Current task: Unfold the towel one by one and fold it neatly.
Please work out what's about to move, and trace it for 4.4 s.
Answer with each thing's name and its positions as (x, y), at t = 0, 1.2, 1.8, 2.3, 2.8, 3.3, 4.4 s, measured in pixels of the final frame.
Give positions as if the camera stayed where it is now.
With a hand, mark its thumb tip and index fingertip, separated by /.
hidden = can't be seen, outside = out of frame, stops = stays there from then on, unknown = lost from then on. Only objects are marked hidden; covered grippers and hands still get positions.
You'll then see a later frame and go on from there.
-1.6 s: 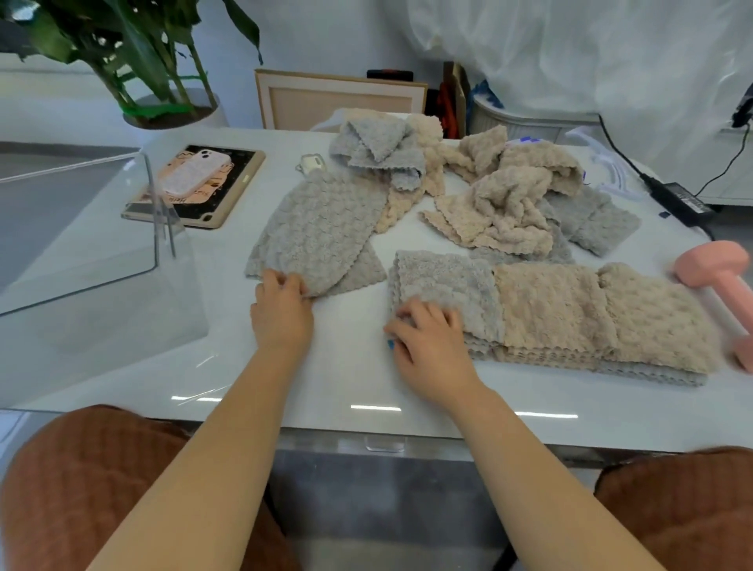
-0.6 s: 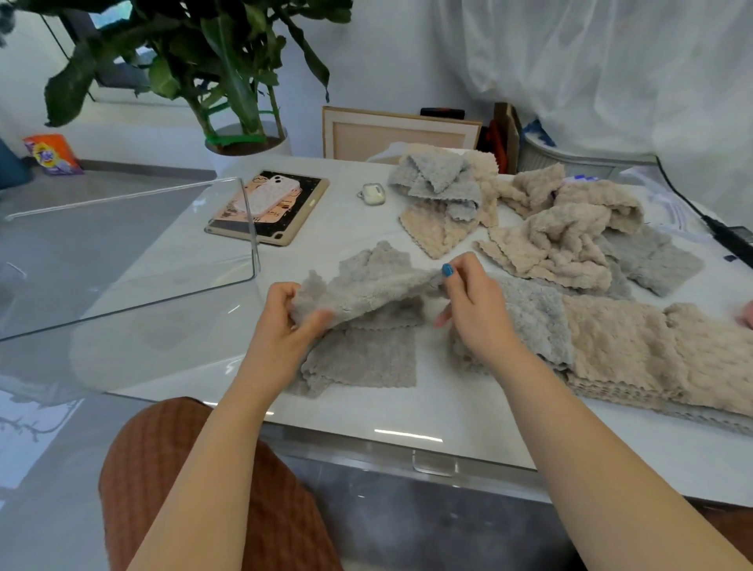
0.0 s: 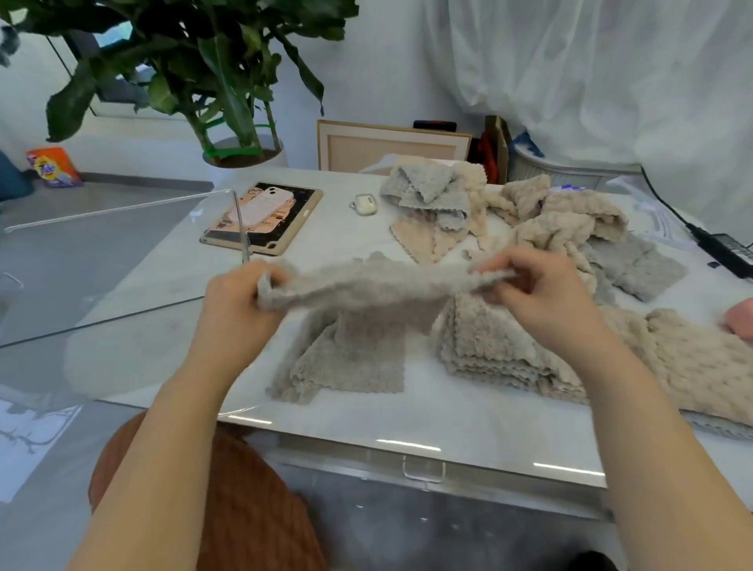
grey textured towel: (379, 286) (361, 421) (402, 321) (397, 418) (384, 413) (355, 370) (536, 278)
left hand: (283, 296)/(283, 297) (291, 367)/(279, 374) (289, 314)/(296, 306) (405, 468)/(407, 411) (355, 421)/(354, 399) (329, 387)/(320, 368) (478, 247)/(480, 240)
right hand: (488, 285)/(475, 280) (433, 386)/(428, 379) (493, 350)/(501, 331) (398, 434)/(398, 423) (412, 418)/(405, 385) (392, 338)/(391, 340) (543, 245)/(539, 244)

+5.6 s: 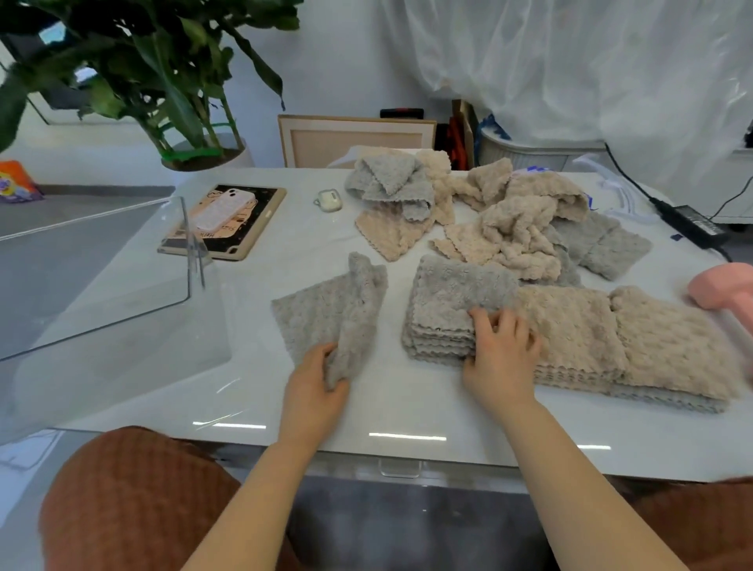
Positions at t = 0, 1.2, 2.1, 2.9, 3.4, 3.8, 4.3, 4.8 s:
grey textured towel: (338, 316) (250, 344) (266, 382) (346, 410) (347, 389) (345, 382) (341, 411) (334, 389)
left hand: (342, 376)/(338, 342) (184, 363)/(197, 348) (157, 317)/(150, 372) (277, 356)/(262, 368) (279, 336)/(285, 308) (296, 331)/(279, 307) (288, 360)/(266, 373) (252, 311)/(255, 320)
right hand: (477, 363)/(474, 317) (376, 296)/(379, 298) (426, 277)/(435, 293) (436, 372)/(460, 388) (442, 369)/(445, 357) (421, 370)/(447, 356) (428, 385)/(457, 393) (451, 346)/(449, 357)

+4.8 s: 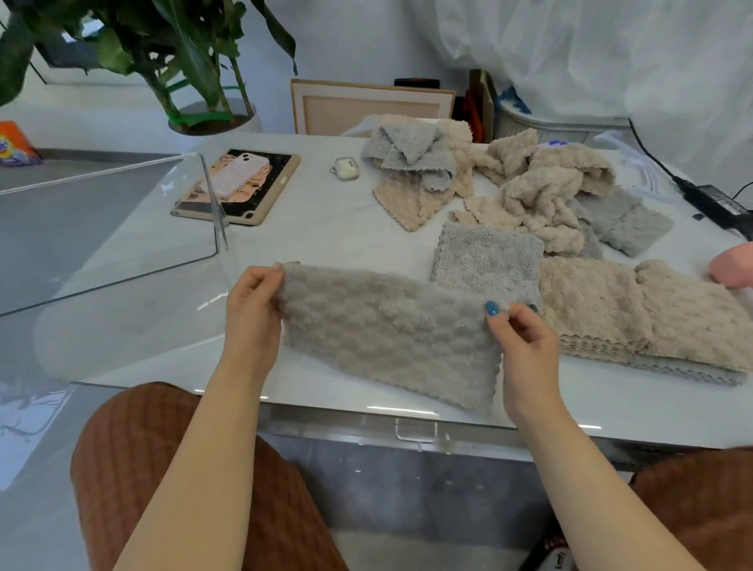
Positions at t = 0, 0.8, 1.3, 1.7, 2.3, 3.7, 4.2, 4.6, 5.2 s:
grey textured towel: (391, 333) (382, 361) (385, 368) (387, 367) (378, 369) (395, 317) (374, 288) (394, 248) (394, 248)
left hand: (281, 270)/(285, 278) (300, 314)/(293, 310) (305, 321)/(293, 312) (305, 331)/(295, 307) (303, 336)/(287, 350) (367, 296)/(368, 265) (412, 281)/(405, 257) (448, 224)/(429, 216) (498, 284)/(464, 243)
right hand: (483, 310)/(481, 320) (460, 355)/(471, 327) (458, 356)/(478, 348) (456, 381)/(476, 330) (445, 376)/(440, 340) (523, 333)/(518, 322) (510, 302)/(523, 269) (577, 279)/(566, 261) (574, 294)/(605, 273)

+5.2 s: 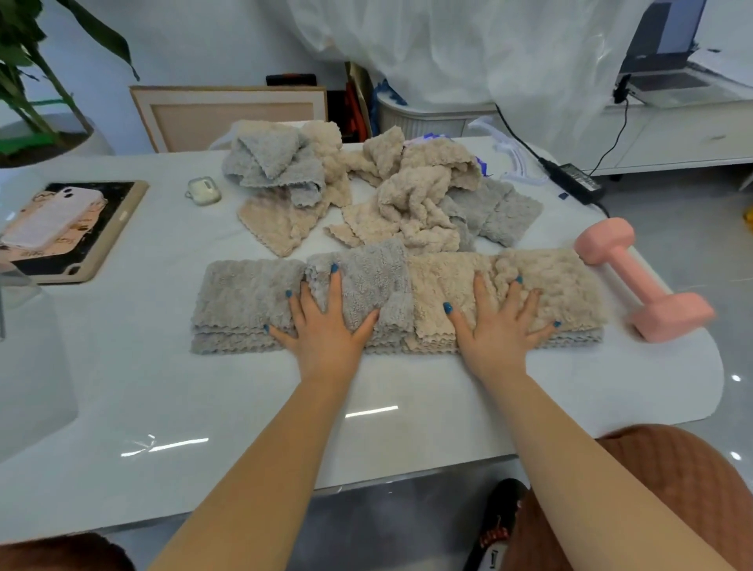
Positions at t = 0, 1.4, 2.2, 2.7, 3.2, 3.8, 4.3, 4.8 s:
beige textured towel: (400, 210) (441, 156) (389, 362) (351, 368) (328, 417) (358, 412) (346, 400) (348, 418)
left hand: (373, 307)/(332, 268) (434, 165)/(432, 154) (342, 385)/(365, 387) (308, 414)/(289, 391) (138, 404)/(151, 400) (258, 360)/(262, 367) (248, 389)/(227, 368) (250, 443)/(226, 411)
right hand: (450, 304)/(479, 274) (451, 275)/(478, 250) (453, 340)/(441, 317) (434, 363)/(421, 358) (455, 369)/(478, 370) (449, 340)/(446, 328) (424, 395)/(435, 364) (446, 442)/(434, 418)

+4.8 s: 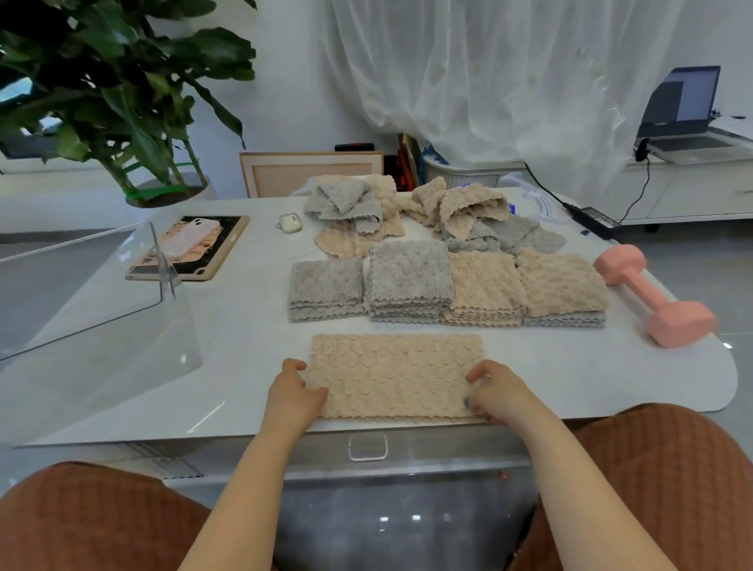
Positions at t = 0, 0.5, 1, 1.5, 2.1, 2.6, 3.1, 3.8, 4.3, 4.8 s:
beige textured towel: (398, 377) (398, 379) (419, 362) (446, 350) (487, 324) (488, 268) (490, 267) (484, 267) stops
grey textured towel: (473, 238) (473, 238) (473, 238) (473, 238) (473, 238) (473, 238) (473, 238) (482, 216) (446, 174) (370, 329)
left hand: (324, 388)/(307, 366) (340, 393)/(306, 375) (373, 354)/(364, 315) (506, 383)/(491, 348) (467, 320)/(443, 314) (464, 279)/(466, 258) (467, 274)/(460, 266) (468, 204)/(474, 203) (419, 158)/(424, 147) (279, 332)/(290, 324)
right hand: (475, 402)/(466, 384) (466, 383)/(490, 379) (462, 377)/(473, 364) (490, 337)/(484, 362) (517, 335)/(513, 318) (510, 287)/(503, 272) (516, 282)/(514, 265) (498, 273)/(488, 258) (447, 232)/(484, 195) (431, 327)/(420, 303)

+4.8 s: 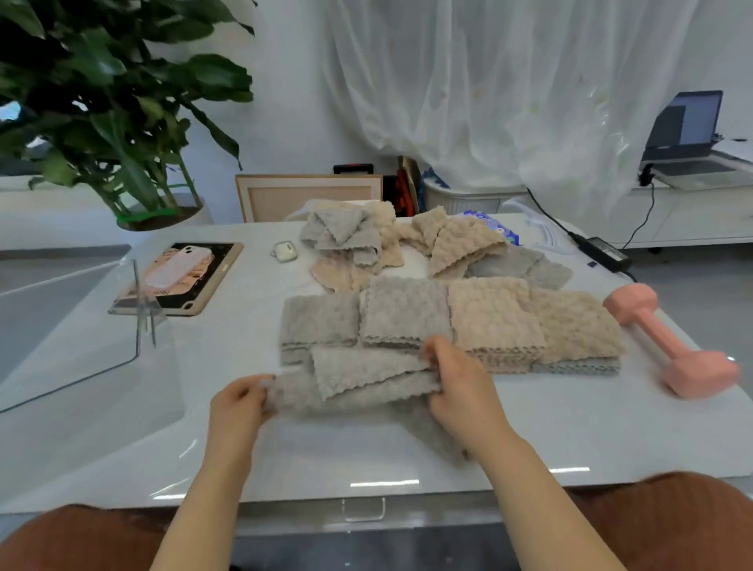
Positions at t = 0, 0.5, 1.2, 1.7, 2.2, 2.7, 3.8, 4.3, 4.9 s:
grey textured towel: (367, 386) (367, 448) (394, 451) (387, 437) (384, 438) (392, 424) (387, 388) (372, 433) (375, 430)
left hand: (267, 388)/(280, 379) (240, 469)/(252, 475) (319, 442)/(329, 404) (327, 422)/(306, 393) (307, 464)/(300, 469) (323, 365)/(315, 367) (302, 344)/(307, 337) (289, 460)/(280, 468) (309, 413)/(279, 409)
right hand: (434, 386)/(421, 359) (445, 500)/(451, 502) (456, 442)/(462, 444) (458, 422)/(461, 426) (472, 407)/(465, 409) (478, 398)/(473, 398) (485, 365)/(484, 368) (458, 436)/(466, 449) (443, 409)/(464, 416)

